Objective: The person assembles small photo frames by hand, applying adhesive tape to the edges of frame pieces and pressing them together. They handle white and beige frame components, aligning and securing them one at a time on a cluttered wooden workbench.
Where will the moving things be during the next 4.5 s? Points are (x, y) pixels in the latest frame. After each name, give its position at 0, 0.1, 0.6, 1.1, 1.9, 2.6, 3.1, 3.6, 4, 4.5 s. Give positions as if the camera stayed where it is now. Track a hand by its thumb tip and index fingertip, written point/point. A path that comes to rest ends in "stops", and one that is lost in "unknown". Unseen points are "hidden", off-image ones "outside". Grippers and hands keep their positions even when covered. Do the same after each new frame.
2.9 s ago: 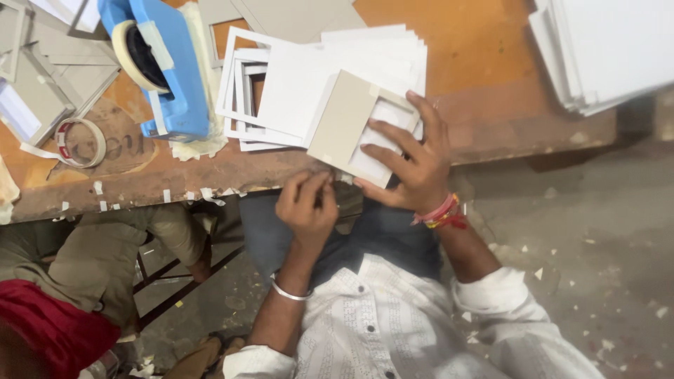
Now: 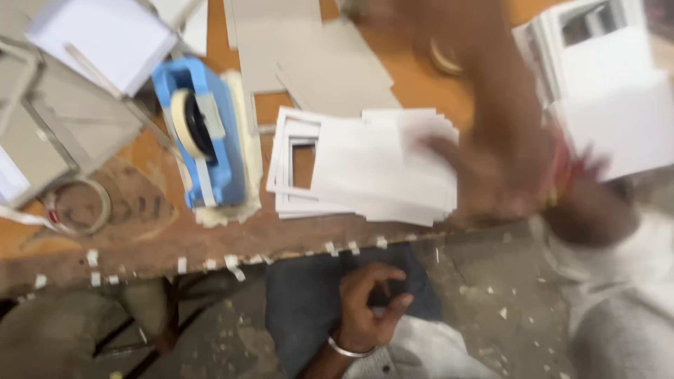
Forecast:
white and beige foldable card with window: (363, 164) (363, 164) (363, 164) (363, 164) (363, 164) (325, 227) (359, 234) (382, 218) (402, 217) (414, 152)
left hand: (408, 294)/(397, 277) (394, 296)/(397, 275) (365, 262)/(373, 281) (372, 261)/(377, 281) (357, 276)/(364, 274) (350, 257)/(348, 254) (353, 272)/(356, 263) (365, 298)/(333, 267) (390, 331)/(407, 327) (371, 215)/(387, 212)
right hand: (446, 92)/outside (452, 228)/(402, 163) (397, 287)/(376, 230) (391, 276)/(380, 237) (396, 222)/(399, 204) (369, 288)/(372, 275) (389, 280)/(383, 266) (415, 289)/(408, 259) (424, 297)/(431, 252) (427, 211)/(461, 144)

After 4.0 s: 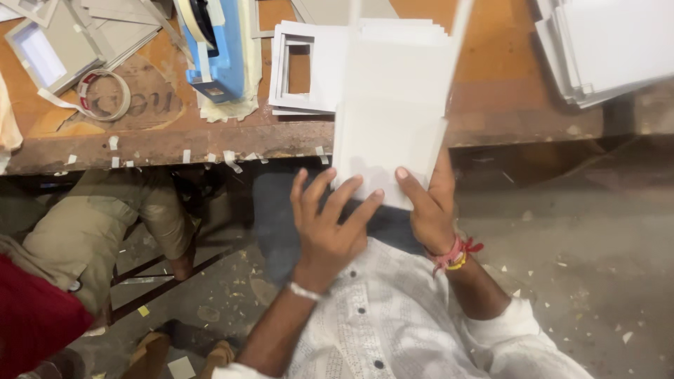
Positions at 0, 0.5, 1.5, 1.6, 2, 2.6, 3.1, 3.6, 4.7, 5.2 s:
white and beige foldable card with window: (395, 100) outside outside outside outside outside outside outside outside outside
short masking tape piece: hidden hidden hidden hidden hidden hidden (207, 78) (363, 57) (370, 62) hidden
masking tape strip: hidden hidden hidden hidden hidden (148, 4) (161, 63) (321, 25) (331, 27) outside
left hand: (362, 201)/(378, 195) (358, 79)/(372, 73) (355, 76)/(362, 59) (354, 78)/(356, 63) (191, 25)/(196, 26) (184, 36)/(149, 16) (219, 83)/(162, 66) (365, 61)/(326, 21) (366, 72)/(332, 12) (365, 26)/(338, 2)
right hand: (401, 170)/(417, 127) (411, 64)/outside (362, 80)/(381, 36) (363, 80)/(382, 37) (373, 79)/(387, 38) (368, 78)/(392, 40) (364, 77)/(386, 39) (358, 65)/(377, 22) (355, 67)/(379, 21) (358, 69)/outside

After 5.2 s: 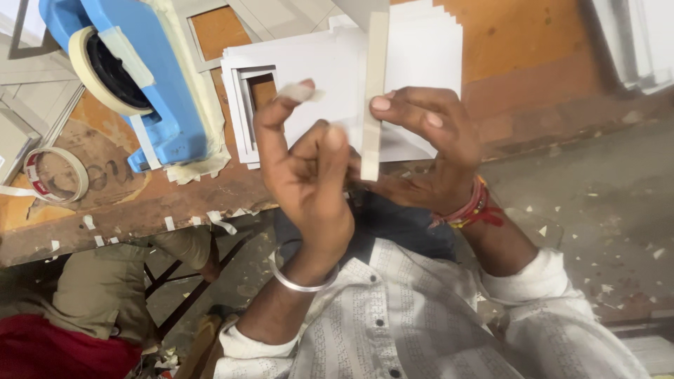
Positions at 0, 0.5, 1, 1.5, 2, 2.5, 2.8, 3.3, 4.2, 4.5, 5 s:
white and beige foldable card with window: (374, 84) (378, 76) (389, 85) (411, 90) (419, 94) (421, 94) (419, 91) (419, 89) (417, 88) (415, 91) (403, 86)
masking tape strip: (301, 94) (262, 159) (261, 182) (276, 178) (316, 184) (383, 213) (390, 184) (394, 174) (391, 196) (388, 193) hidden
left hand: (351, 129)/(304, 93) (301, 174)/(271, 158) (354, 179)/(267, 160) (377, 175)/(266, 151) (391, 191)/(323, 148) (376, 198)/(349, 153) (389, 190)/(355, 143) (396, 179)/(363, 131) (375, 170)/(344, 119) (365, 183)/(334, 122) (371, 149)/(346, 93)
right hand: (352, 172)/(414, 103) (380, 174)/(393, 156) (378, 168)/(377, 167) (379, 169)/(385, 164) (390, 179)/(412, 164) (378, 181)/(406, 164) (385, 180)/(406, 164) (388, 176)/(409, 163) (391, 194)/(396, 176) (380, 183)/(394, 173) (379, 172)/(415, 121)

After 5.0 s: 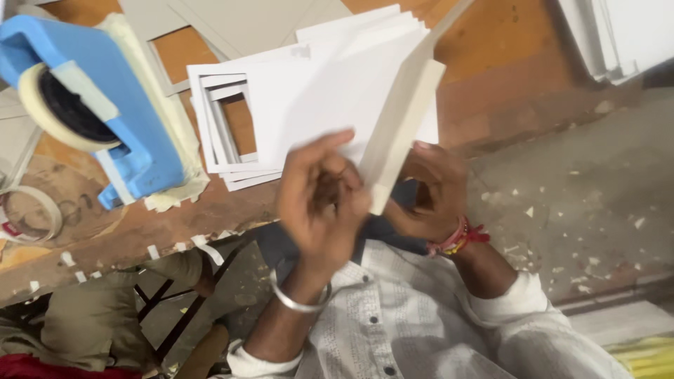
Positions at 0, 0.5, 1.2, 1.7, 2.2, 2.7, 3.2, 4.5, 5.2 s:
white and beige foldable card with window: (405, 116) (371, 112) (372, 162) (370, 117) (369, 119) (376, 119) (379, 117) (389, 119) (383, 121)
short masking tape piece: hidden hidden hidden hidden hidden hidden hidden (170, 229) (187, 233)
left hand: (378, 189)/(348, 129) (311, 204)/(277, 163) (342, 209)/(297, 174) (318, 192)/(286, 165) (320, 182)/(307, 165) (324, 178)/(308, 161) (320, 177)/(320, 169) (158, 222)/(155, 228) (186, 224)/(122, 233)
right hand: (381, 196)/(418, 148) (459, 160)/(535, 120) (383, 175)/(395, 155) (367, 188)/(372, 169) (371, 180)/(367, 162) (376, 176)/(371, 163) (379, 172)/(371, 164) (389, 165)/(382, 175) (381, 171)/(376, 176)

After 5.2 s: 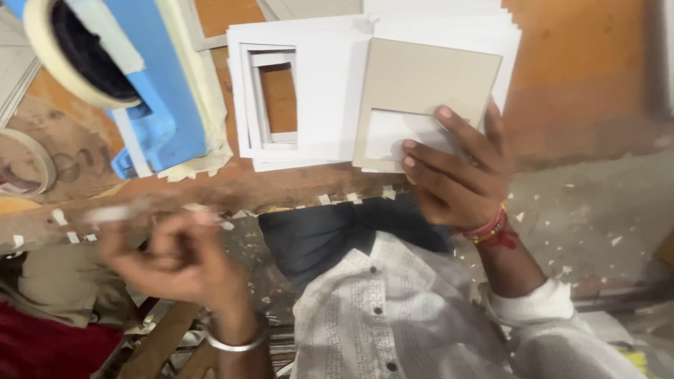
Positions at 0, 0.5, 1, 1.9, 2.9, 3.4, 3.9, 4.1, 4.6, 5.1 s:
white and beige foldable card with window: (427, 108) (418, 107) (417, 104) (421, 117) (415, 136) (423, 134) (427, 129) (421, 129) (411, 147) (425, 112)
short masking tape piece: (198, 208) (379, 181) (384, 166) (380, 176) (387, 193) (389, 187) (389, 184) (384, 184) (382, 206) hidden
masking tape strip: (110, 214) (321, 146) (342, 126) (315, 146) (297, 164) (296, 142) (297, 104) (297, 107) (279, 100) (277, 105)
left hand: (198, 199)/(127, 202) (375, 180)/(319, 147) (382, 164)/(339, 127) (372, 175)/(315, 144) (377, 199)/(301, 168) (374, 184)/(295, 146) (381, 182)/(286, 118) (382, 182)/(284, 119) (369, 179)/(276, 112) (361, 146)/(273, 101)
right hand: (415, 162)/(410, 167) (408, 164)/(408, 167) (407, 170)/(408, 169) (419, 179)/(419, 181) (411, 189)/(418, 189) (409, 193)/(418, 183) (416, 186)/(417, 184) (415, 185)/(412, 185) (415, 203)/(410, 205) (391, 203)/(383, 201)

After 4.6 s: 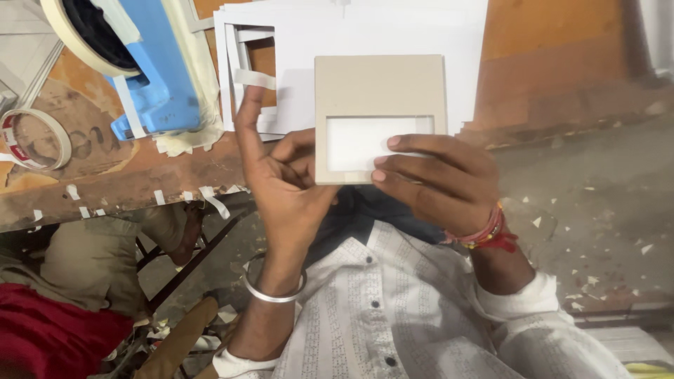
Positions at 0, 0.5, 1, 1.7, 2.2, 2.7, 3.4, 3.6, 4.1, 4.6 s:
white and beige foldable card with window: (380, 119) (390, 82) (366, 75) (385, 88) (385, 80) (384, 93) (386, 97) (387, 96) (377, 97) (383, 85)
short masking tape piece: (355, 178) hidden hidden (335, 88) (334, 56) hidden hidden hidden hidden hidden
masking tape strip: (255, 79) (248, 79) (290, 132) (347, 136) (279, 148) (262, 144) (271, 138) (279, 131) (254, 119) (249, 119)
left hand: (345, 153)/(256, 92) (330, 118)/(247, 78) (350, 150)/(289, 121) (339, 148)/(326, 114) (328, 142)/(271, 126) (317, 151)/(253, 128) (318, 147)/(258, 126) (328, 150)/(264, 123) (320, 145)/(249, 124) (323, 139)/(247, 118)
right hand: (384, 172)/(378, 173) (365, 176)/(354, 171) (390, 145)/(400, 94) (380, 156)/(373, 78) (383, 146)/(386, 94) (389, 163)/(383, 136) (393, 166)/(387, 149) (383, 161)/(372, 141) (397, 158)/(390, 111) (407, 159)/(396, 126)

